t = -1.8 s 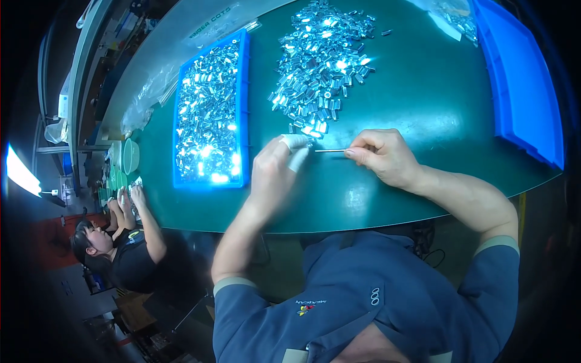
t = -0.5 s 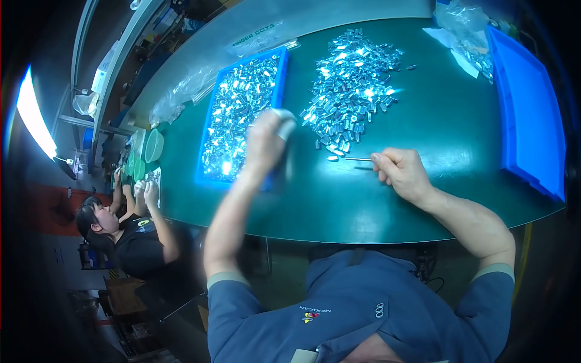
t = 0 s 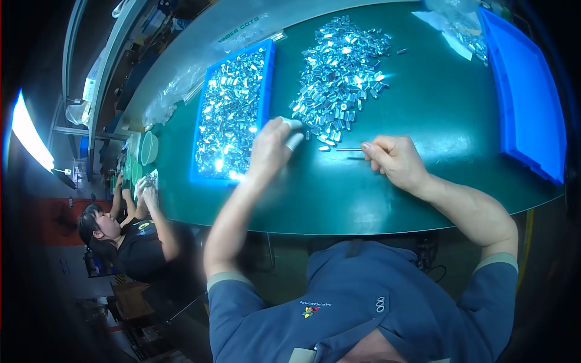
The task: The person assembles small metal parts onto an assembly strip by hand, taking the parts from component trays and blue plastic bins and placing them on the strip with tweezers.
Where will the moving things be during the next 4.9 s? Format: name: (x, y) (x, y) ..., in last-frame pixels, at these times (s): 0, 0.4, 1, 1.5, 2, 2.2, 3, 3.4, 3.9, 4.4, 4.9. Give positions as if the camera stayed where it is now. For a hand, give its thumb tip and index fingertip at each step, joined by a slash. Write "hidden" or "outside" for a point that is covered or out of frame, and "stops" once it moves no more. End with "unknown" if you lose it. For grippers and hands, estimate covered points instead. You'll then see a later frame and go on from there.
small shiny metal sleeve: hidden (318, 148) (331, 152) (339, 157) hidden hidden hidden hidden hidden hidden hidden
left hand: (298, 135)/(296, 124) (319, 155)/(313, 145) (331, 158)/(330, 146) (339, 159)/(336, 149) (254, 102)/(248, 96) (246, 104)/(238, 96) (314, 147)/(314, 135) (324, 149)/(323, 140) (337, 158)/(335, 149) (343, 161)/(342, 152) (243, 90)/(236, 86)
right hand: (365, 146)/(369, 161) (362, 150)/(367, 162) (361, 151)/(366, 160) (360, 158)/(365, 168) (363, 149)/(366, 165) (362, 149)/(367, 166) (360, 152)/(367, 167) (358, 156)/(366, 168) (360, 152)/(366, 170) (362, 149)/(367, 172) (365, 140)/(368, 161)

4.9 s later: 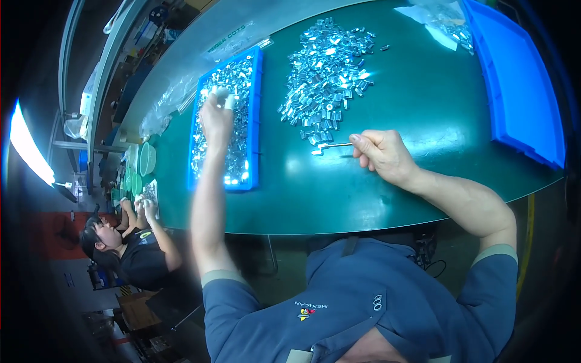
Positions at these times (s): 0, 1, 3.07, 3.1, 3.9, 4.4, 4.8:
left hand: (232, 96)/(226, 92) (289, 144)/(282, 137) (221, 98)/(216, 93) (222, 97)/(217, 92) (312, 146)/(311, 137) (326, 156)/(327, 146) (333, 161)/(333, 153)
right hand: (352, 137)/(358, 158) (349, 142)/(356, 162) (350, 142)/(356, 163) (350, 141)/(356, 162) (350, 143)/(351, 153) (349, 145)/(358, 167) (347, 149)/(358, 171)

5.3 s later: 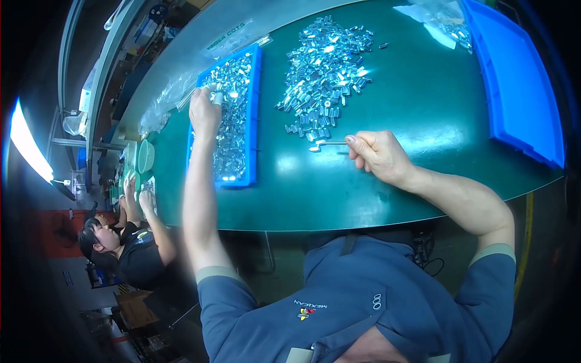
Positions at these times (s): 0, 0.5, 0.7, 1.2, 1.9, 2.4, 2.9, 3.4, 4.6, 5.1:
small shiny metal sleeve: hidden hidden (302, 123) (322, 135) hidden hidden hidden hidden hidden hidden
left hand: (221, 95)/(217, 88) (278, 115)/(279, 104) (297, 129)/(294, 118) (320, 140)/(316, 132) (332, 152)/(331, 144) (229, 92)/(224, 84) (280, 113)/(279, 100) (302, 128)/(301, 115) (214, 95)/(208, 92) (287, 142)/(283, 134)

